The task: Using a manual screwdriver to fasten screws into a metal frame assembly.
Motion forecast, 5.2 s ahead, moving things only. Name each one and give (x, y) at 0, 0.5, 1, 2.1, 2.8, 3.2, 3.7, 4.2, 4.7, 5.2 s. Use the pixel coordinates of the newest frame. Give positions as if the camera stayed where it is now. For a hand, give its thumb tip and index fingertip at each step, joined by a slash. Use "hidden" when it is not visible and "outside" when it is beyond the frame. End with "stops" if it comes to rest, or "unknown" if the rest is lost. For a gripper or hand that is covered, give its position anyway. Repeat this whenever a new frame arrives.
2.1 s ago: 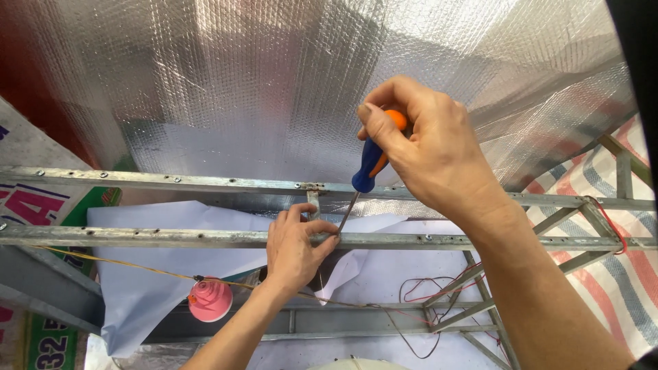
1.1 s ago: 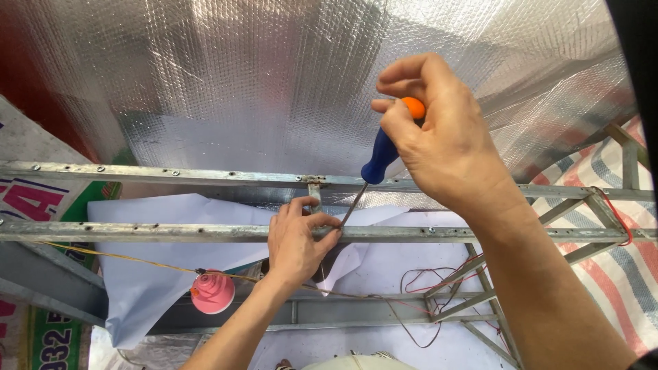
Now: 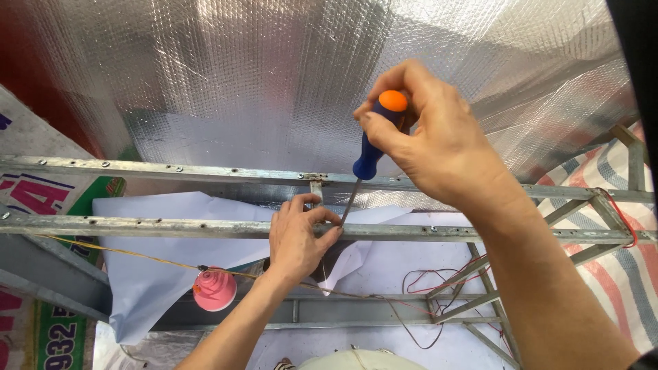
blue and orange screwdriver: (370, 154) (372, 157) (370, 155) (362, 158) (355, 155) (359, 152) (361, 152) (374, 153) (378, 156) (371, 154)
right hand: (360, 120)/(374, 109) (378, 114)/(401, 92) (351, 110)/(367, 113) (359, 111)/(351, 116) (347, 109)/(356, 86) (362, 105)/(360, 108) (362, 120)/(380, 99) (374, 99)/(384, 94) (390, 106)/(376, 108) (379, 104)/(399, 79)

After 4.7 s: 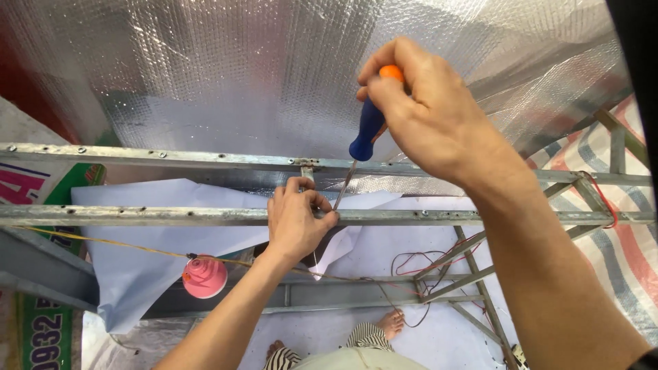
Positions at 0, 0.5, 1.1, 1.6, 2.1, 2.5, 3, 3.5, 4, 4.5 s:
blue and orange screwdriver: (367, 135) (360, 133) (345, 125) (348, 122) (364, 122) (356, 126) (351, 123) (350, 126) (356, 134) (355, 141)
left hand: (333, 218)/(326, 217) (333, 216)/(325, 215) (333, 216)/(325, 214) (333, 215)/(324, 211) (334, 212)/(333, 206) (336, 211)/(333, 207) (337, 208)/(330, 205) (338, 204)/(325, 200) (335, 204)/(325, 202) (329, 212)/(326, 209)
right hand: (378, 80)/(364, 84) (366, 78)/(387, 51) (329, 64)/(335, 65) (363, 60)/(349, 49) (376, 57)/(386, 37) (352, 75)/(349, 76) (347, 91)/(356, 59) (344, 81)/(361, 63) (353, 92)/(375, 62) (327, 90)/(350, 103)

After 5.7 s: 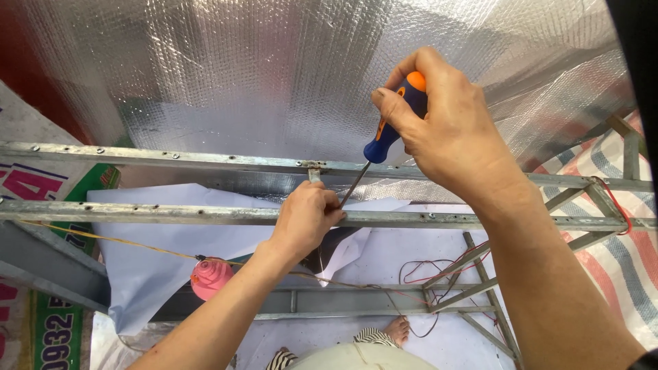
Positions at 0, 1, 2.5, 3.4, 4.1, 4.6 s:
blue and orange screwdriver: (382, 140) (448, 177) (462, 248) (459, 314) stops
left hand: (339, 215)/(334, 213) (325, 222)/(327, 215) (322, 221)/(324, 220) (335, 209)/(331, 213) (322, 212)/(318, 213) (327, 216)/(327, 216)
right hand: (375, 97)/(393, 92) (492, 146)/(493, 147) (507, 230)/(503, 239) (441, 281)/(445, 228) (436, 280)/(440, 225) (436, 281)/(438, 225)

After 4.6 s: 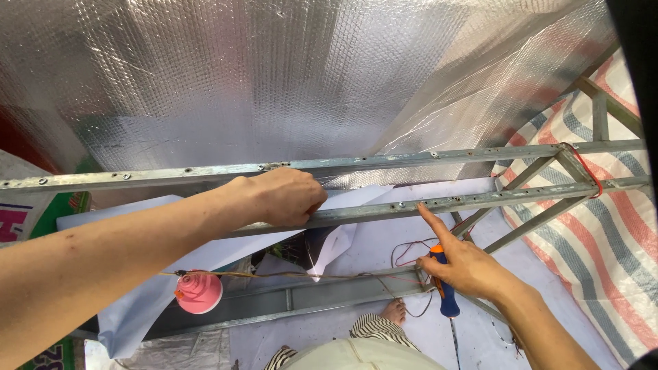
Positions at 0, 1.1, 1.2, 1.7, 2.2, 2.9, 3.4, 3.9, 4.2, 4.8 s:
blue and orange screwdriver: (447, 300) (455, 305) stops
left hand: (304, 214)/(304, 214) (306, 214)/(306, 213) (306, 211)/(305, 213) (311, 223)/(301, 217) (319, 215)/(301, 211) (316, 214)/(311, 217) (311, 218)/(314, 208) (308, 210)/(306, 213) (319, 222)/(303, 215) (304, 212)/(308, 215)

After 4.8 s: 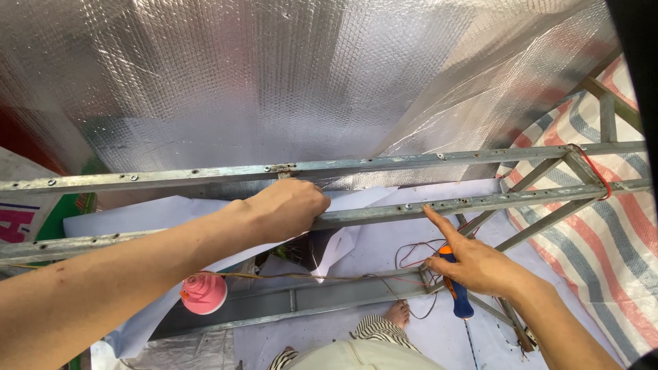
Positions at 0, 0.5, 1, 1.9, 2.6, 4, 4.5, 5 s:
blue and orange screwdriver: (462, 302) (461, 301) (459, 300) (457, 301) (458, 300) (422, 297) (418, 299) (419, 303)
left hand: (306, 212)/(310, 216) (314, 221)/(303, 216) (321, 213)/(310, 207) (318, 215)/(304, 216) (315, 217)/(310, 225) (313, 214)/(318, 212) (316, 217)/(315, 210) (320, 220)/(315, 205)
right hand: (434, 266)/(427, 211) (433, 266)/(427, 212) (430, 263)/(426, 210) (431, 265)/(427, 210) (432, 263)/(428, 212) (368, 263)/(358, 222) stops

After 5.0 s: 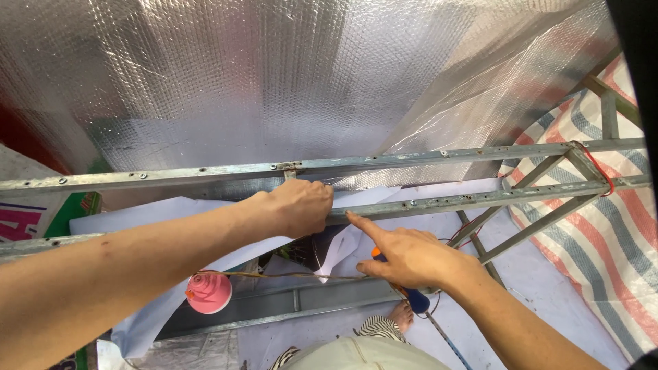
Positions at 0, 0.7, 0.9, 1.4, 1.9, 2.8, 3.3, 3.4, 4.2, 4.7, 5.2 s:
left hand: (319, 219)/(314, 205) (325, 215)/(312, 213) (316, 213)/(314, 214) (320, 215)/(318, 216) (321, 217)/(319, 207) (326, 208)/(325, 191) (316, 210)/(312, 218) (320, 208)/(315, 215) (333, 209)/(311, 210) (324, 219)/(306, 211) (316, 215)/(325, 214)

